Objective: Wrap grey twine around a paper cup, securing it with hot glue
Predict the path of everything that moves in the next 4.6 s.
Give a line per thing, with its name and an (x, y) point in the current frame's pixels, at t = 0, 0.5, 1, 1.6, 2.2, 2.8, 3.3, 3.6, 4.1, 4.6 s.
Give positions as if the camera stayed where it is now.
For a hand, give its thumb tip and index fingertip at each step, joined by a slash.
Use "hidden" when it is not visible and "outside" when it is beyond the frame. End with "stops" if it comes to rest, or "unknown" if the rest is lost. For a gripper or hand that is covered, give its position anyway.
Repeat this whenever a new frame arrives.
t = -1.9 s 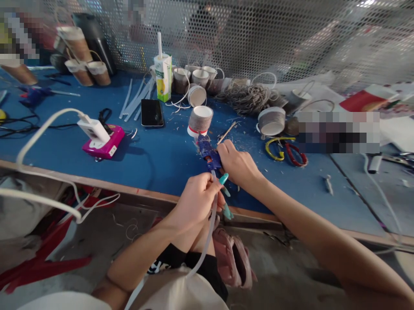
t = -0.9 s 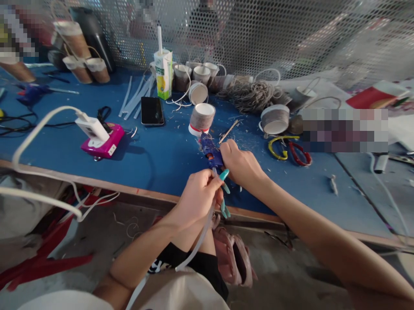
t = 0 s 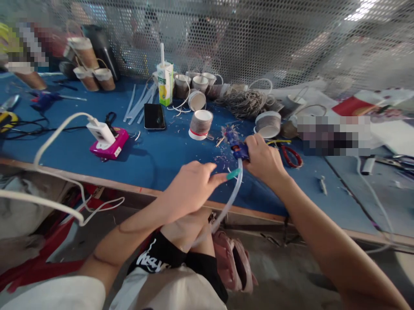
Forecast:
twine-wrapped paper cup with red stripe: (201, 125) (201, 124) (204, 119) (219, 123) (225, 118) (218, 123) (203, 114) (205, 115) stops
blue hot glue gun: (238, 147) (238, 135) stops
long translucent glue stick: (230, 203) (219, 190) (218, 198) stops
left hand: (221, 171)/(218, 173) (197, 141)/(209, 107) (204, 135)/(207, 105) (186, 96)/(190, 88) unknown
right hand: (242, 155)/(244, 146) (236, 143)/(243, 130) (220, 144)/(235, 94) (221, 138)/(234, 103) (223, 135)/(246, 103) (216, 144)/(238, 108) (232, 145)/(233, 124) (227, 143)/(228, 139) (264, 118)/(255, 127) unknown

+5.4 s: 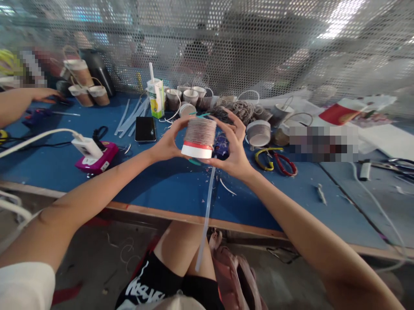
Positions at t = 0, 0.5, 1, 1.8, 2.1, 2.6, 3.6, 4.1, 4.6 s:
twine-wrapped paper cup with red stripe: (199, 139) (198, 142) (190, 130) (189, 123) (177, 123) (181, 135) (192, 137) stops
left hand: (192, 162)/(195, 117) (199, 161)/(200, 116) (198, 151)/(191, 111) (194, 145)/(184, 107) (188, 136)/(176, 106) (184, 147)/(191, 129) (179, 143)/(189, 126) (181, 117)/(173, 127) (186, 118)/(182, 130)
right hand: (202, 164)/(215, 120) (199, 163)/(212, 124) (209, 158)/(211, 160) (244, 127)/(235, 139) (247, 121)/(242, 134) (231, 129)/(237, 140) (219, 136)/(224, 136) (223, 136)/(224, 134) (220, 138)/(219, 134)

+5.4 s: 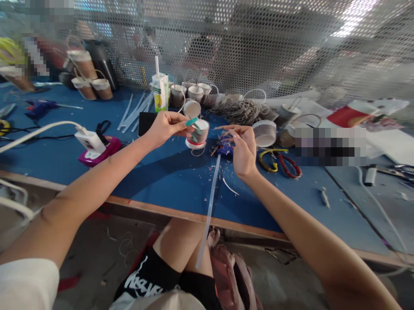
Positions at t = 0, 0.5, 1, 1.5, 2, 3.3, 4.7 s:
left hand: (195, 121)/(189, 123) (188, 112)/(174, 129) (191, 115)/(187, 107) (182, 110)/(178, 120) (191, 117)/(184, 114) (186, 112)/(183, 116) (197, 122)/(188, 137)
right hand: (232, 132)/(232, 134) (234, 131)/(230, 135) (245, 126)/(234, 135) (243, 123)/(229, 138) (243, 122)/(228, 138) (246, 119)/(231, 138) (241, 122)/(216, 141)

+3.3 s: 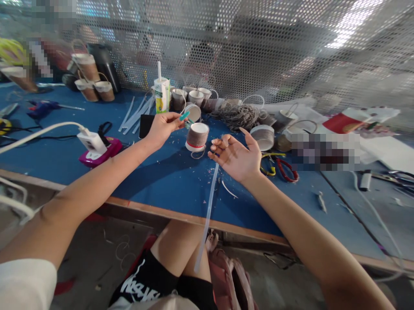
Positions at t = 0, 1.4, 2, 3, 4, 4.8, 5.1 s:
blue hot glue gun: (223, 152) (223, 152) (223, 152) (223, 152) (223, 152) (230, 151) (240, 143)
long translucent glue stick: (208, 214) (208, 214) (208, 214) (208, 214) (208, 214) (207, 209) (219, 198)
left hand: (187, 116)/(184, 119) (197, 126)/(188, 140) (197, 127)/(190, 133) (188, 126)/(190, 122) (197, 126)/(190, 125) (193, 151)/(196, 125) (194, 157)/(198, 127)
right hand: (245, 124)/(230, 142) (240, 127)/(216, 144) (249, 121)/(236, 150) (228, 130)/(228, 154) (234, 127)/(233, 147) (235, 158)/(236, 151) (242, 151)/(239, 145)

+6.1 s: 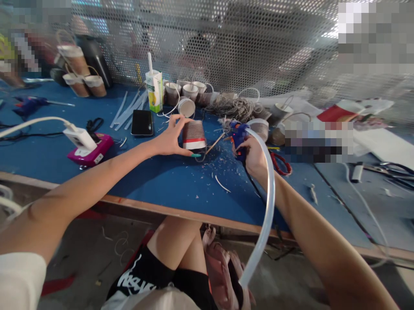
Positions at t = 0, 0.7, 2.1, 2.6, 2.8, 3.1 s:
blue hot glue gun: (239, 137) (249, 137) (239, 152) (243, 148) stops
long translucent glue stick: (270, 195) (311, 174) (311, 204) (317, 199) stops
left hand: (192, 156)/(193, 122) (189, 152)/(192, 120) (193, 146)/(187, 115) (195, 150)/(188, 115) stops
right hand: (237, 142)/(238, 147) (228, 133)/(231, 144) (219, 156)/(224, 154) (221, 154)/(225, 159) stops

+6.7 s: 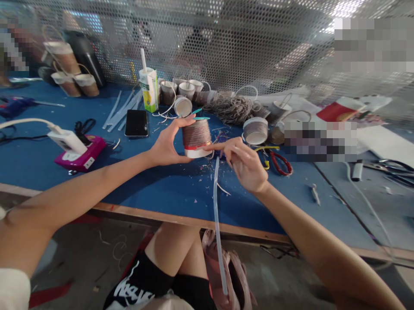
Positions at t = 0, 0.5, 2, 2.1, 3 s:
twine-wrapped paper cup with red stripe: (197, 139) (196, 138) (201, 149) (200, 146) (185, 124)
blue hot glue gun: (223, 152) (223, 152) (223, 152) (223, 152) (253, 135)
long translucent glue stick: (217, 223) (217, 223) (217, 223) (217, 223) (263, 207)
left hand: (196, 159)/(193, 123) (195, 159)/(192, 123) (200, 167)/(208, 125) (199, 162)/(205, 121) (193, 144)/(181, 107)
right hand: (243, 146)/(234, 164) (254, 142)/(245, 162) (202, 168)/(219, 125) (203, 172)/(224, 120) (239, 141)/(243, 139)

